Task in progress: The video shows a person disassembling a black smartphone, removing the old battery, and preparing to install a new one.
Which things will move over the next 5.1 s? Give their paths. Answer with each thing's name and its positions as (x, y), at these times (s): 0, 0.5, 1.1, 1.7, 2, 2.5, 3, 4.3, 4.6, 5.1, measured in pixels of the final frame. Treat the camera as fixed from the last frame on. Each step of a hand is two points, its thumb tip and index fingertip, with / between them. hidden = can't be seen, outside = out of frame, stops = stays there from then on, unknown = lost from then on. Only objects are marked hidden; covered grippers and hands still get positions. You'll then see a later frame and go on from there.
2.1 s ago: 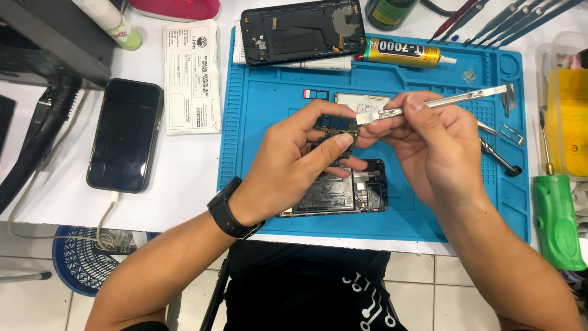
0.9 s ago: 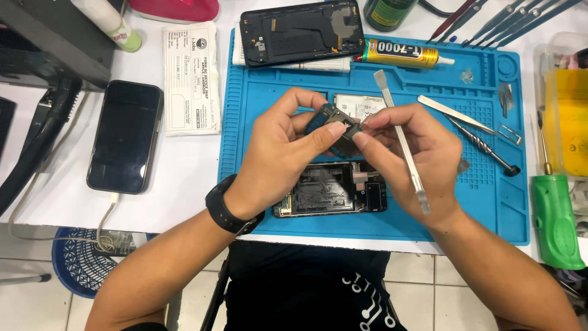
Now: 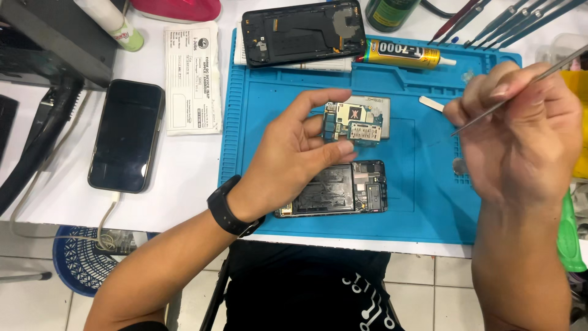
flat metal pry tool: (524, 89) (452, 127) (446, 128) (433, 117) (431, 117) (442, 124) (430, 119) (426, 136) stops
blue-green phone motherboard: (353, 124) (353, 121) (353, 120) (354, 120) (353, 119) (351, 116) (352, 117) (367, 123) (364, 129) (366, 129)
left hand: (351, 145)/(349, 97) (353, 148)/(345, 99) (353, 149)/(345, 101) (354, 148)/(346, 103) (353, 148)/(344, 102) (353, 150)/(341, 99) (352, 147)/(342, 99) (350, 139)/(353, 114) (336, 124)/(339, 120) (339, 131)/(336, 130)
right hand: (530, 89)/(500, 100) (430, 123)/(411, 122) (417, 123)/(401, 122) (413, 111)/(390, 118) (413, 110)/(389, 115) (417, 119)/(397, 126) (413, 113)/(389, 120) (389, 122)/(392, 119) (384, 129)/(385, 118) (382, 125)/(385, 117)

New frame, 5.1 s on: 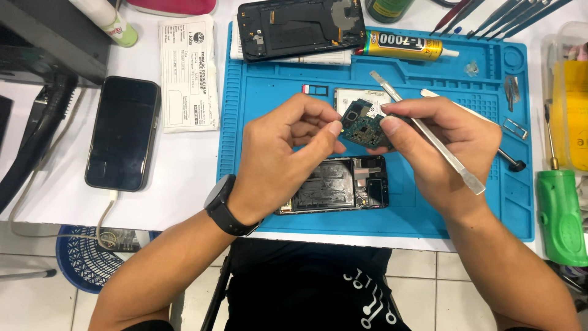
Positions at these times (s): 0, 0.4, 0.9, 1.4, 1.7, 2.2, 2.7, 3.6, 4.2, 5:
flat metal pry tool: (426, 131) (418, 133) (413, 135) (413, 135) (411, 133) (407, 135) (406, 136) (404, 136) (457, 110) (471, 104)
blue-green phone motherboard: (366, 125) (367, 132) (365, 134) (365, 135) (364, 136) (365, 140) (364, 138) (361, 135) (403, 111) (417, 99)
small black camera module: hidden hidden hidden hidden hidden hidden hidden hidden (339, 100) (361, 94)
left hand: (337, 127)/(335, 126) (344, 133)/(341, 134) (338, 135)/(336, 137) (337, 137)/(337, 140) (337, 137)/(338, 139) (348, 132)/(359, 128) (347, 131)/(354, 137) (343, 130)/(354, 127) (330, 107)/(328, 103) (342, 95)/(348, 99)
right hand: (383, 120)/(385, 112) (378, 123)/(382, 113) (375, 122)/(381, 117) (375, 121)/(382, 120) (375, 123)/(381, 121) (374, 127)/(378, 123) (372, 130)/(379, 126) (367, 131)/(374, 124) (419, 98)/(428, 94) (436, 86)/(440, 85)

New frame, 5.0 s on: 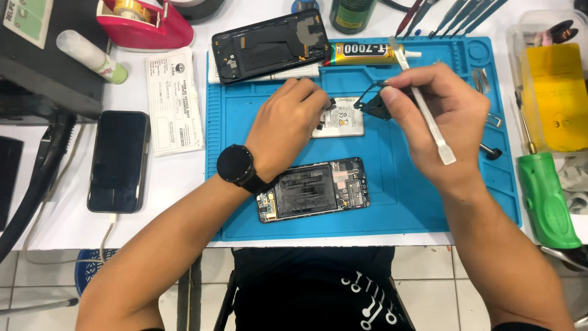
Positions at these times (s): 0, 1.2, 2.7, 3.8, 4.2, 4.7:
flat metal pry tool: (422, 101) (383, 100) (403, 120) (398, 135) (381, 135) (384, 127)
blue-green phone motherboard: (375, 102) (354, 114) hidden (357, 108) stops
black smartphone frame with screen: (312, 189) (312, 189) (341, 146) (327, 175) (327, 186) (332, 180)
small charging port circuit board: (266, 203) (266, 203) (287, 116) (334, 117) (327, 130) (331, 128)
left hand: (312, 106)/(318, 109) (281, 129)/(279, 121) (289, 149)/(265, 74) (307, 123)/(310, 116) (298, 129)/(294, 131) (308, 134)/(300, 129)
right hand: (387, 89)/(391, 87) (357, 101)/(363, 93) (365, 133)/(355, 110) (357, 135)/(348, 119) (347, 143)/(336, 132) (349, 138)/(338, 125)

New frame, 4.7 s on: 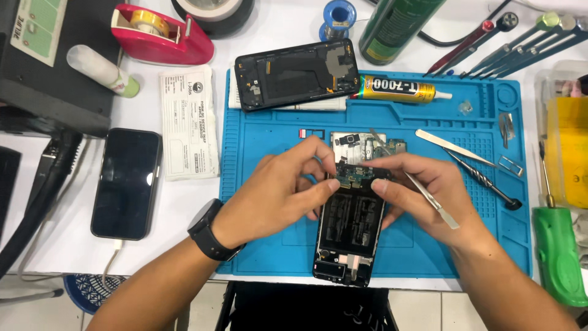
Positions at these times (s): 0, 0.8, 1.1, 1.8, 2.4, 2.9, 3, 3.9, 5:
flat metal pry tool: (413, 178) (425, 170) (420, 172) (407, 178) (472, 149) (464, 171) (485, 168) (395, 178) (444, 160)
black smartphone frame with screen: (351, 223) (348, 220) (339, 220) (318, 259) (315, 259) (310, 254) (313, 252) (321, 241) (342, 153)
small charging port circuit board: (358, 176) (359, 169) (355, 172) (366, 204) (409, 156) (391, 164) (416, 153) (409, 155) (409, 155)
left hand: (336, 184)/(328, 177) (337, 178)/(346, 175) (341, 190)/(341, 182) (352, 228)/(364, 211) (346, 224)/(357, 208) (340, 218)/(349, 201) (339, 211)/(347, 198) (340, 208)/(347, 169) (306, 162)/(311, 124)
right hand: (375, 185)/(362, 168) (377, 176)/(381, 164) (373, 177)/(376, 164) (377, 188)/(374, 183) (437, 148)/(433, 146) (411, 179)/(415, 176) (429, 167)/(434, 168) (358, 189)/(346, 165) (410, 154)/(417, 137)

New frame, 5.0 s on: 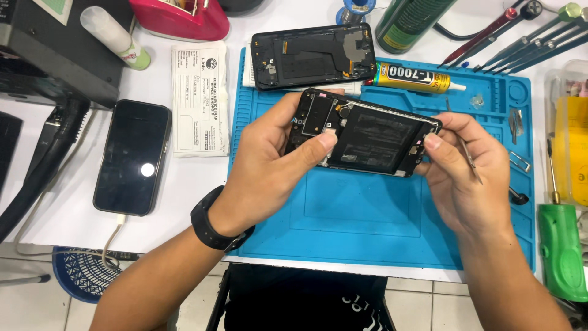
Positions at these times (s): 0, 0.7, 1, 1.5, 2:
flat metal pry tool: (464, 147) (440, 168) (468, 169) (479, 164) (486, 157)
black smartphone frame with screen: (363, 134) (346, 151) (353, 132) (377, 108) (380, 116)
left hand: (332, 135)/(337, 100) (327, 162)/(302, 87) (311, 122)/(298, 100) (312, 123)/(312, 71) (304, 122)/(317, 97)
right hand: (430, 140)/(436, 124) (413, 172)/(388, 150) (417, 186)/(417, 152) (439, 143)/(435, 123) (438, 147)/(443, 143)

